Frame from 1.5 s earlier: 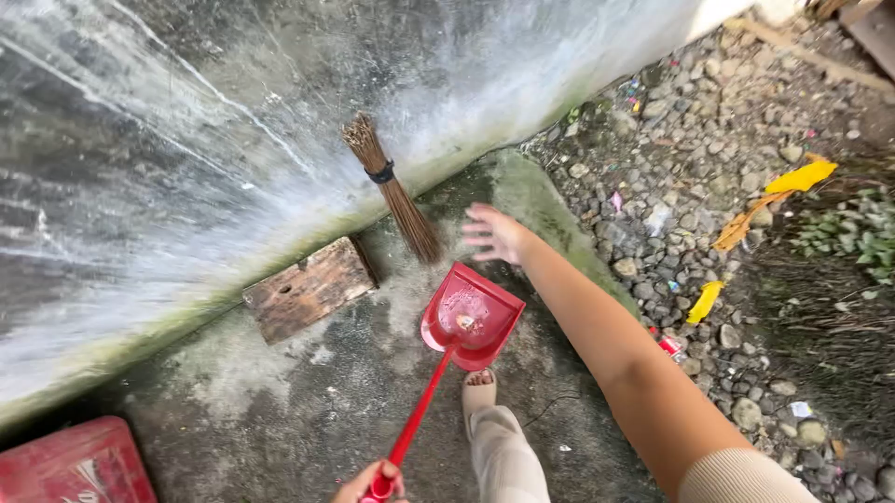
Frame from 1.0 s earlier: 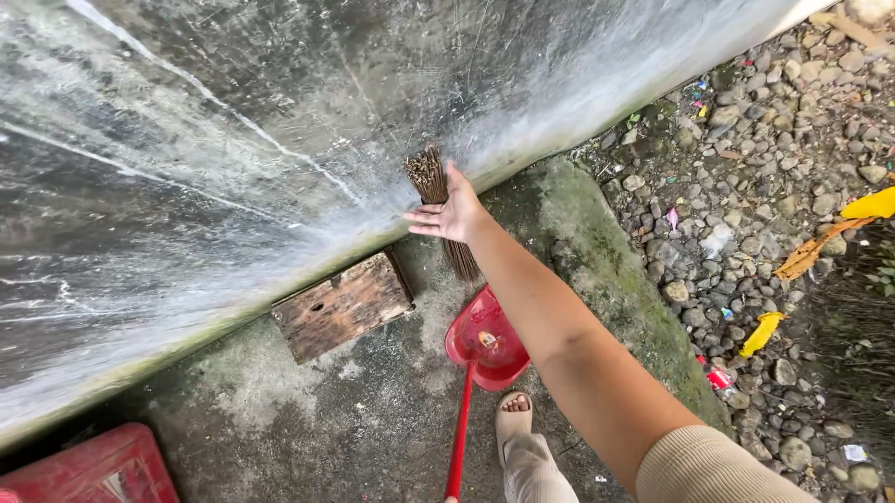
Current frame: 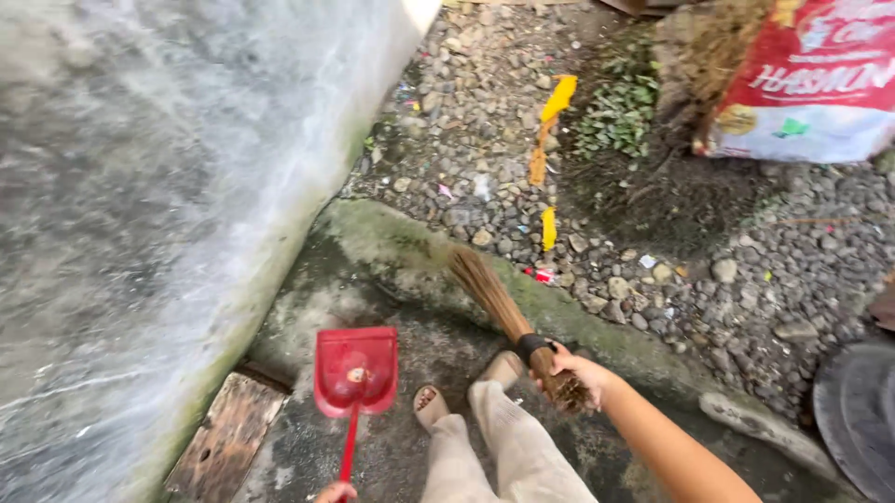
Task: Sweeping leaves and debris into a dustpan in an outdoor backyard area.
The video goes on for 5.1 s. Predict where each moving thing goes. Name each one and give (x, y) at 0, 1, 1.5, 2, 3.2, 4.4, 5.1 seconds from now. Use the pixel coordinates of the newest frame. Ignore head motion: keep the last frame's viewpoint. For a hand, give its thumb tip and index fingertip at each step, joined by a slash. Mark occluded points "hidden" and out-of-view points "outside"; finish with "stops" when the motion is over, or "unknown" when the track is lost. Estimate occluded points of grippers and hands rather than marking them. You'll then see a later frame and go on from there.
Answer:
brown stick broom: (515, 326) (665, 264) (629, 103) (583, 92) (611, 44) (528, 65) (530, 71)
red long-handled dustpan: (355, 374) (526, 142) (525, 52) (544, 12) outside outside (535, 0)
large yellow leaf: (559, 98) (559, 98) (559, 98) (559, 98) (506, 85) (519, 68) (518, 59)
long dried orange-brown leaf: (540, 154) (540, 154) (540, 154) (540, 154) (540, 154) (516, 106) (501, 64)
left hand: (357, 479)/(367, 485) (467, 251)/(473, 264) (495, 123)/(496, 136) (528, 26)/(517, 47) outside outside/(507, 2) outside
right hand: (552, 367)/(545, 339) (704, 327)/(685, 315) (642, 134)/(649, 135) (584, 114)/(596, 106) (639, 64)/(632, 56) (533, 82)/(535, 96) (527, 75)/(533, 96)

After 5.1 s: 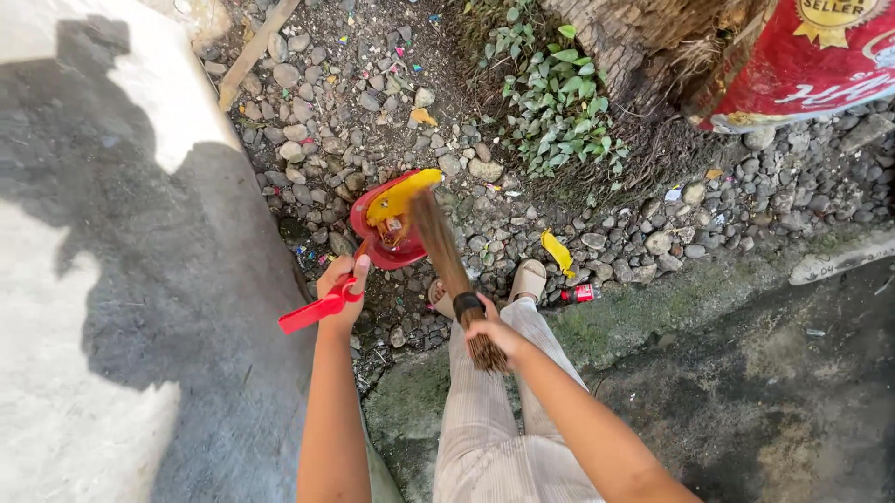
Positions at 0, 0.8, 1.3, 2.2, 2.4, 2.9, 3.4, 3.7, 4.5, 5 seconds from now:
brown stick broom: (454, 279) (459, 157) (470, 79) (450, 96) (465, 136) (412, 237) (421, 141) (448, 162) (408, 131) (450, 121)
red long-handled dustpan: (392, 226) (382, 181) (373, 165) (375, 187) (374, 214) (374, 244) (380, 297) (355, 307) (344, 320) (363, 340)
large yellow leaf: (401, 194) (374, 175) (376, 179) (386, 197) (389, 218) (402, 214) (410, 231) stops
long dried orange-brown leaf: (394, 232) (354, 219) (358, 218) (384, 249) (387, 265) (394, 249) (400, 233) stops
clear plastic wrapper: hidden (396, 161) (396, 169) (414, 184) (413, 211) (404, 235) (395, 258) (390, 273) (355, 292) (368, 304)
left hand: (364, 257)/(353, 278) (358, 227)/(371, 250) (354, 215)/(374, 233) (368, 290)/(389, 288) (379, 311)/(399, 309) (391, 263)/(403, 274) (376, 340)/(401, 348) (365, 391)/(392, 385) (374, 458)/(391, 447) outside
right hand: (470, 331)/(479, 294) (490, 202)/(489, 163) (513, 125)/(504, 77) (495, 123)/(479, 90) (528, 138)/(493, 119) (524, 212)/(461, 211) (501, 160)/(451, 129) (526, 163)/(474, 136) (482, 145)/(443, 116) (514, 134)/(480, 102)

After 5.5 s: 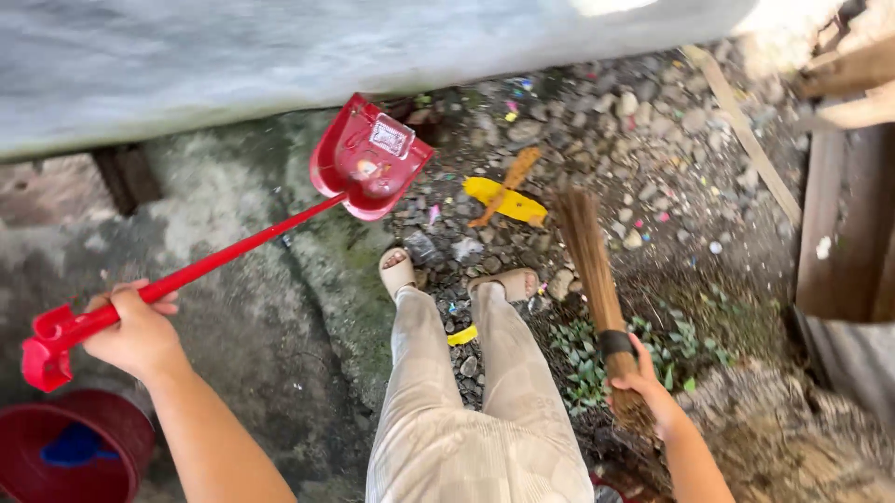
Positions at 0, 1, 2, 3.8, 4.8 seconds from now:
brown stick broom: (603, 305) (299, 243) (343, 235) (453, 237) (677, 240)
red long-handled dustpan: (369, 161) (315, 172) (313, 152) (192, 176) (192, 176)
clear plastic wrapper: (392, 137) (335, 168) hidden hidden hidden
left hand: (122, 291)/(127, 289) (64, 272)/(70, 281) (84, 243)/(87, 255) outside (527, 225)/(533, 215)
right hand: (613, 379)/(629, 332) (370, 337)/(332, 286) (395, 327)/(378, 277) (459, 339)/(479, 279) (627, 317)/(685, 288)

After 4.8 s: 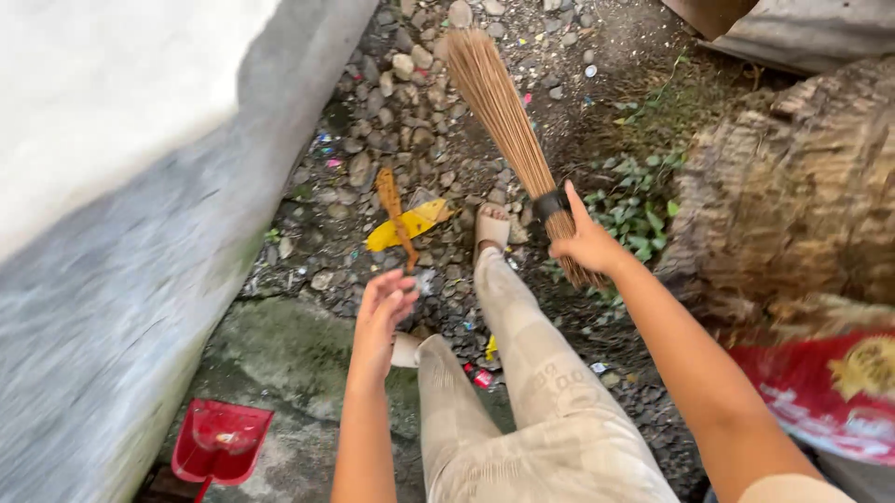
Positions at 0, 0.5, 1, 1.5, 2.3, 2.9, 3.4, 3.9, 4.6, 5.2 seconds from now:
brown stick broom: (524, 156) (548, 7) outside (536, 6) (475, 0) (460, 21) (477, 137) (491, 177) (496, 154) (497, 160)
curled tan dry leaf: hidden hidden hidden outside (397, 66) (396, 62) (413, 100) (428, 131) (441, 214) (450, 264)
left hand: (396, 294)/(398, 275) (458, 319)/(459, 310) (438, 437)/(424, 425) (306, 240)/(250, 215) (414, 274)/(400, 263) (344, 77)/(321, 60) (304, 145)/(282, 131) (329, 191)/(311, 176) (351, 220)/(336, 204) (366, 211)/(348, 194)
right hand: (555, 253)/(573, 180) (540, 17)/(538, 18) (588, 6)/outside (619, 20)/outside (504, 38)/outside (500, 61)/(484, 24) (559, 180)/(508, 129) (571, 212)/(536, 171) (556, 205)/(535, 150) (552, 214)/(534, 169)

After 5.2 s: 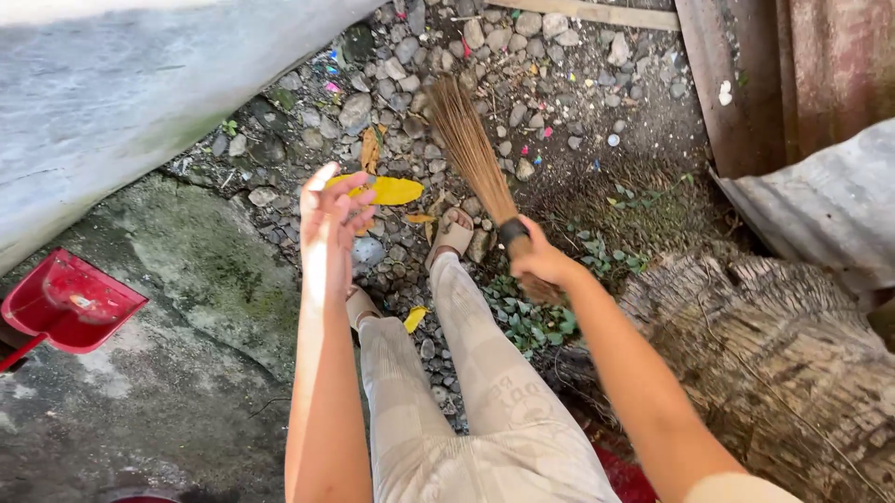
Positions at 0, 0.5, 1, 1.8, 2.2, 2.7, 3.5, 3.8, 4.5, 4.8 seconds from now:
brown stick broom: (494, 193) (590, 217) (587, 262) (484, 273) (430, 294) (367, 267) (377, 357) (308, 301) (191, 263) (206, 290)
large yellow leaf: (380, 190) (380, 190) (380, 190) (380, 190) (380, 190) (360, 210) (346, 282) (367, 279) stops
long dried orange-brown leaf: (369, 161) (369, 161) (369, 161) (369, 161) (369, 161) (351, 220) (332, 330) (333, 315) stops
left hand: (344, 199)/(335, 170) (390, 184)/(382, 153) (416, 183)/(410, 154) (371, 203)/(365, 168) (239, 280)/(234, 245) (190, 325)/(189, 293) (161, 355)/(153, 323) (148, 377)/(135, 348) (33, 352)/(27, 318) outside
right hand: (515, 272)/(522, 218) (601, 292)/(617, 243) (628, 343)/(620, 276) (516, 329)/(518, 281) (451, 347)/(449, 301) (391, 324)/(392, 269) (421, 405)/(404, 346) (351, 358)/(339, 299) (234, 306)/(210, 271) (232, 358)/(223, 308)

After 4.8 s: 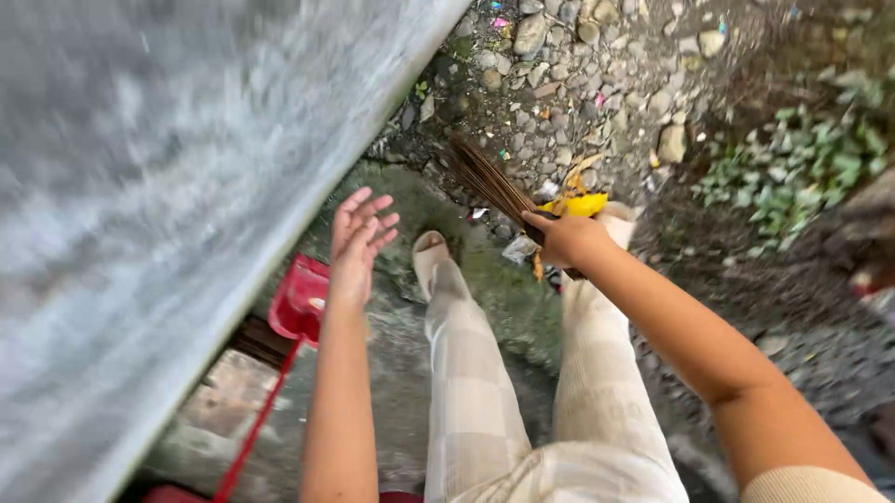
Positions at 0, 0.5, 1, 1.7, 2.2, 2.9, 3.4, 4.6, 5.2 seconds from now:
brown stick broom: (506, 196) (537, 236) (532, 207) (543, 282) (529, 300) (525, 338) (560, 369) (591, 385) (584, 379)
small plastic bottle with red label: (571, 296) (571, 296) (571, 296) (571, 296) (571, 296) (571, 296) hidden (578, 285) (594, 318)
left hand: (368, 217)/(363, 187) (445, 155)/(446, 131) (589, 170)/(594, 141) (587, 212)/(596, 189) (595, 240)/(606, 220) (602, 335)/(613, 309) (534, 331)/(542, 304) (611, 351)/(616, 325) (620, 353)/(625, 326)
right hand: (552, 253)/(523, 212) (522, 289)/(542, 264) (514, 263)/(530, 234) (524, 333)/(538, 308) (501, 361)/(522, 334) (508, 387)/(525, 357) (519, 399)/(546, 383) (585, 416)/(584, 407) (569, 402)/(574, 394)

